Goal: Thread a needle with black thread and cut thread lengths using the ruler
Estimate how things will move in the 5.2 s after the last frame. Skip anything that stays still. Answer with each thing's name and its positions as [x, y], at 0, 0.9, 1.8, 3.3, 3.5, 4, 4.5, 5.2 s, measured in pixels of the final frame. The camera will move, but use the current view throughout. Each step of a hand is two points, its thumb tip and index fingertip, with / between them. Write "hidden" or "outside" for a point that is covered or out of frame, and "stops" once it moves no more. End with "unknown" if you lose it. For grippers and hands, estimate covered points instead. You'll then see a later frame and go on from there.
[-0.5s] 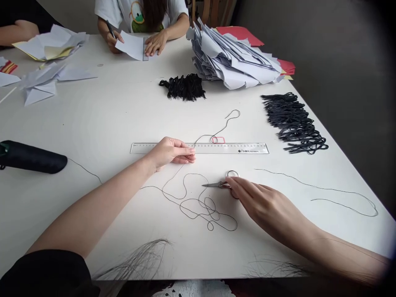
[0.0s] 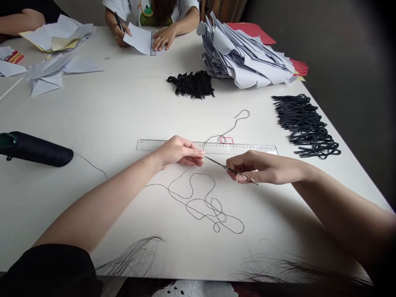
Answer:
small metal scissors: [230, 170] [221, 170] [232, 171] [260, 167] stops
bunch of cut black thread lengths: [226, 132] [224, 133] [226, 132] [181, 128] [179, 128] [205, 139] [165, 134] [167, 137]
left hand: [210, 154]/[202, 159] [209, 155]/[202, 159] [209, 156]/[202, 160] [123, 140]/[122, 144] [118, 139]/[117, 142] [201, 124]/[204, 114] [206, 137]/[204, 141] [155, 95]/[157, 102]
right hand: [233, 182]/[247, 181] [221, 178]/[237, 176] [238, 180]/[239, 177] [233, 109]/[234, 108] [234, 97]/[234, 100] [218, 119]/[218, 102] [206, 129]/[207, 121] [190, 156]/[186, 156]

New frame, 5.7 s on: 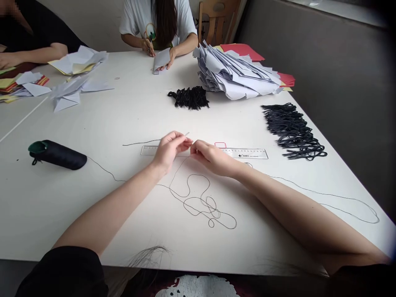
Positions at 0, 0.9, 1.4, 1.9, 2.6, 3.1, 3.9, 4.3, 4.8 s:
bunch of cut black thread lengths: [155, 141] [164, 137] stops
left hand: [185, 135]/[184, 139] [195, 144]/[191, 151] [197, 149]/[195, 155] [195, 147]/[193, 154] [195, 148]/[194, 154] [196, 145]/[194, 150] [199, 148]/[198, 152] stops
right hand: [194, 155]/[196, 158] [198, 143]/[196, 147] [198, 144]/[197, 153] [198, 144]/[196, 150] [199, 143]/[199, 150] [201, 149]/[202, 154] [203, 146]/[203, 152] [202, 145]/[203, 151] [200, 143]/[198, 150]

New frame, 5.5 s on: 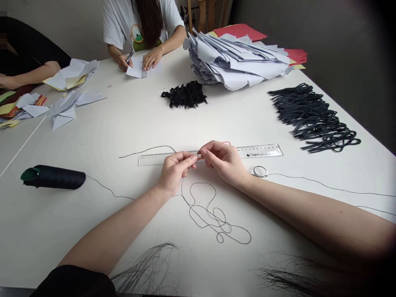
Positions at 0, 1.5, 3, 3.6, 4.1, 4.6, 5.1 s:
bunch of cut black thread lengths: [159, 147] [214, 132] [201, 143] [206, 136] [209, 133] [210, 134] [207, 138]
long black thread from spool: [209, 215] [203, 207] [195, 197] [194, 191] [196, 189] stops
left hand: [197, 156]/[198, 160] [199, 155]/[191, 161] [198, 152]/[198, 155] [206, 158]/[203, 163] [208, 162]/[205, 168] stops
right hand: [200, 149]/[201, 157] [249, 86]/[256, 96] [196, 148]/[205, 149] [209, 126]/[217, 129] [210, 122]/[220, 124] [211, 120]/[221, 124] [224, 142]/[222, 139]

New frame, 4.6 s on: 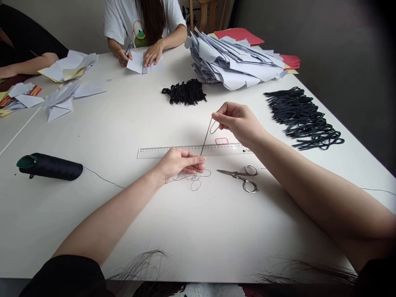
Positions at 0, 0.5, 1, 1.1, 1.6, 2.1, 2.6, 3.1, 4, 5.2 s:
small metal scissors: [239, 176] [239, 176] [238, 175] [238, 175] [234, 179] [224, 177] [222, 176] [228, 171] stops
bunch of cut black thread lengths: [209, 128] [207, 131] [209, 133] [209, 133] [208, 134] [207, 135] [207, 135] [208, 135] [214, 130] [175, 155]
left hand: [209, 158]/[202, 163] [208, 156]/[201, 163] [209, 154]/[201, 161] [209, 154]/[201, 161] [209, 157]/[201, 163] [210, 162]/[202, 167] [210, 159]/[201, 165] [209, 159]/[202, 165] [201, 140]/[199, 149] [138, 120]/[135, 114]
right hand: [211, 115]/[220, 119] [222, 136]/[220, 134] [258, 190]/[241, 178] [262, 189]/[242, 177] [232, 195]/[250, 190] [221, 188]/[242, 181] [220, 189]/[240, 180] [235, 182]/[241, 180] [205, 149]/[197, 155] [221, 147]/[222, 156]

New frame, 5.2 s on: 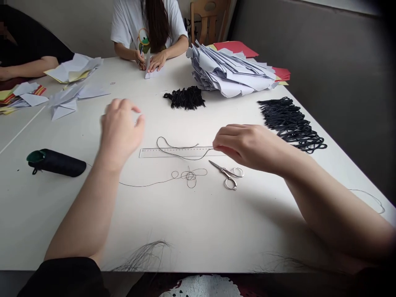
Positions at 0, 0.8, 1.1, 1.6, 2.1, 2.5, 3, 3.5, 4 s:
bunch of cut black thread lengths: [176, 154] [187, 149] [177, 150] [164, 142] stops
long black thread from spool: [189, 177] [189, 177] [188, 178] [179, 168] [183, 175] [182, 174] [183, 170] stops
left hand: [144, 122]/[141, 116] [194, 141]/[190, 146] [188, 130]/[186, 134] [198, 140]/[194, 146] [198, 138]/[197, 144] [198, 144]/[197, 150] [196, 142]/[195, 147] [197, 145]/[196, 152] [201, 147]/[201, 154]
right hand: [218, 147]/[219, 156] [199, 155]/[197, 158] [191, 170]/[191, 172] [204, 146]/[201, 150] [205, 153]/[205, 157] [201, 145]/[200, 145] [198, 144]/[197, 148] [200, 161]/[200, 164] [204, 145]/[204, 149]

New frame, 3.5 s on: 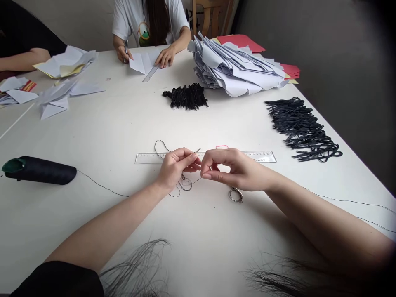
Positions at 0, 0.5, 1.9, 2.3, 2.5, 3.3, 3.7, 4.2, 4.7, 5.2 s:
bunch of cut black thread lengths: [160, 146] [161, 147] [160, 146] [161, 147] [165, 150] [241, 135] [250, 132] [260, 132] [267, 128] [225, 144]
long black thread from spool: [184, 184] [185, 185] [183, 184] [183, 186] [178, 194] [185, 195] [188, 194] [185, 193] stops
left hand: [199, 153]/[197, 161] [203, 156]/[203, 163] [202, 155]/[205, 159] [202, 155]/[198, 163] [202, 155]/[196, 163] [214, 173]/[211, 179] [217, 180]/[213, 185] [218, 183]/[209, 186] [213, 174]/[209, 180] [207, 157]/[204, 164]
right hand: [202, 174]/[203, 176] [207, 153]/[207, 157] [207, 143]/[198, 146] [206, 145]/[210, 153] [214, 133]/[218, 142] unknown

